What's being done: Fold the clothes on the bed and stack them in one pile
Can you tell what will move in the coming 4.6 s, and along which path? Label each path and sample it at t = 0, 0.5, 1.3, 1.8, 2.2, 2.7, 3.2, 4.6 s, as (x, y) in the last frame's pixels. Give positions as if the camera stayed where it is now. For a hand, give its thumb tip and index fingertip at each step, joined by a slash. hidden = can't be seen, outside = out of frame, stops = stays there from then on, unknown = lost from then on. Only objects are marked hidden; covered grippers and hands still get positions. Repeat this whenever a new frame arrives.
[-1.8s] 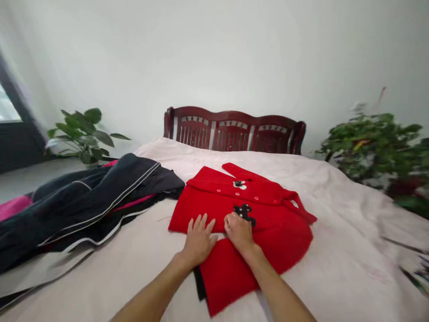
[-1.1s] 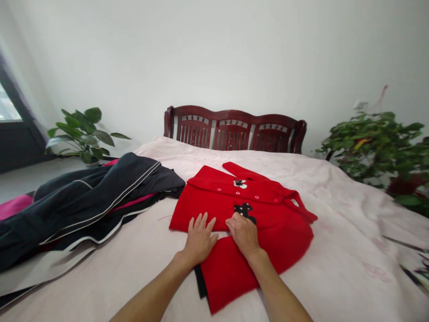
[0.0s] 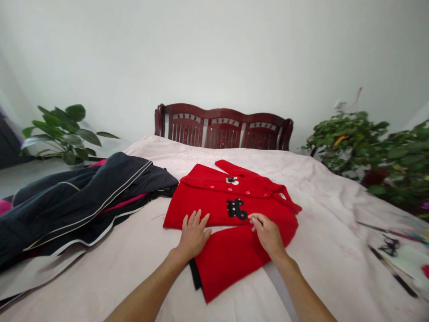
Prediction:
red buttoned jacket: (233, 213) (233, 213) (235, 215) (234, 213) (233, 214) (231, 210) (227, 199) (224, 203)
left hand: (209, 228)/(209, 214) (208, 228)/(208, 214) (207, 227)/(207, 214) (205, 225)/(206, 215) (203, 222)/(206, 216) (200, 219)/(205, 215) (201, 227)/(206, 218) (264, 230)/(265, 212)
right hand: (253, 217)/(248, 217) (252, 234)/(249, 231) (261, 229)/(259, 236) (292, 229)/(288, 224) (278, 256)/(257, 239) (259, 252)/(245, 246) unknown

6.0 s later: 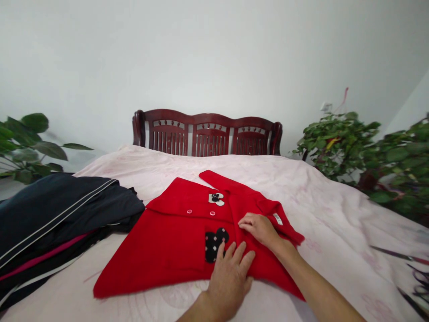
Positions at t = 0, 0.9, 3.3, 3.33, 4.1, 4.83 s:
left hand: (255, 278)/(255, 252) (254, 277)/(255, 253) (263, 292)/(256, 267) (263, 292)/(256, 267) (260, 288)/(256, 265) (250, 275)/(257, 265)
right hand: (241, 222)/(239, 226) (250, 218)/(248, 222) unknown

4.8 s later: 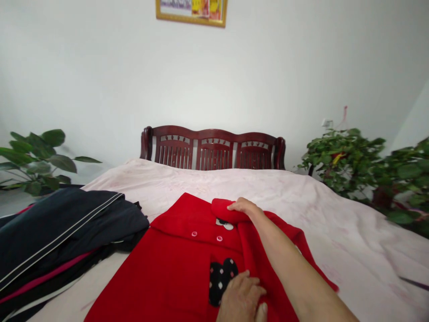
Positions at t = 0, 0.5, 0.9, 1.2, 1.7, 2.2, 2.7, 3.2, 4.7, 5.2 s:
red buttoned jacket: (208, 258) (208, 269) (211, 267) (213, 262) (211, 265) (219, 276) (220, 275) (221, 278) (229, 261) (229, 272)
left hand: (263, 309)/(270, 296) (209, 250)/(214, 244) (244, 276)/(236, 255) (203, 266)/(203, 250) (142, 254)/(139, 253) (144, 279)/(143, 261) (141, 286)/(141, 268) (129, 295)/(132, 271) (166, 248)/(162, 235) (159, 219)/(159, 216)
right hand: (231, 204)/(234, 205) (275, 248)/(262, 245) (267, 261)/(269, 238) (288, 269)/(287, 245) (292, 272)/(324, 262) (315, 267)/(324, 246) (274, 263)/(271, 246) (282, 285)/(278, 264) (198, 287)/(188, 259) (160, 317)/(169, 278)

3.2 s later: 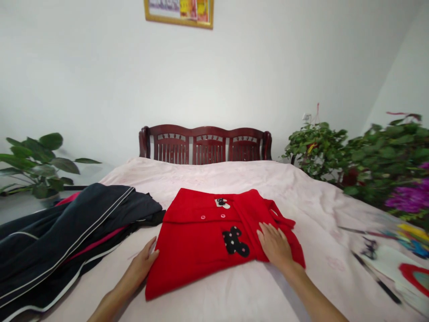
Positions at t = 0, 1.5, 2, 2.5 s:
red buttoned jacket: (220, 234) (225, 225) (225, 232) (225, 230)
left hand: (160, 247)/(157, 237) (179, 221)/(174, 214) (170, 202)/(169, 201) (182, 196)/(181, 194)
right hand: (260, 234)/(258, 224) (205, 240)/(197, 224) (183, 254)/(185, 236) (183, 255)/(184, 236)

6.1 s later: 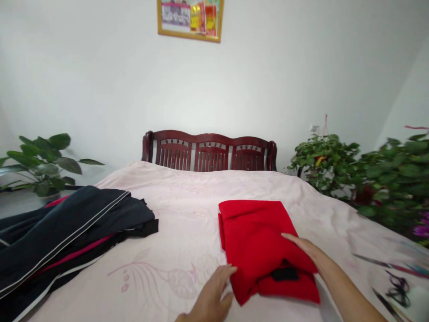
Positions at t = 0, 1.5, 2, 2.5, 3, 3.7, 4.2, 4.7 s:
red buttoned jacket: (261, 243) (222, 241) stops
left hand: (227, 297)/(237, 269) (174, 292)/(182, 286) stops
right hand: (282, 230)/(281, 235) (238, 294)/(224, 292) (240, 294)/(225, 293) stops

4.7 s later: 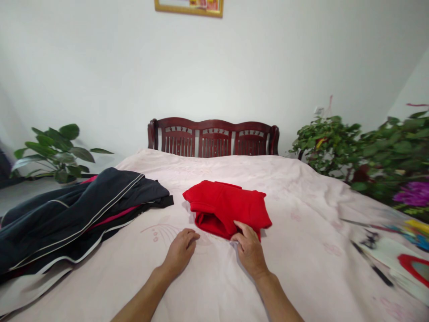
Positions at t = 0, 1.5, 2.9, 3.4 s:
left hand: (193, 242)/(200, 238) (193, 242)/(200, 238) (215, 208)/(219, 204) (215, 210)/(219, 213)
right hand: (244, 243)/(232, 241) (243, 229)/(236, 216) (228, 216)/(226, 204) (227, 213)/(226, 219)

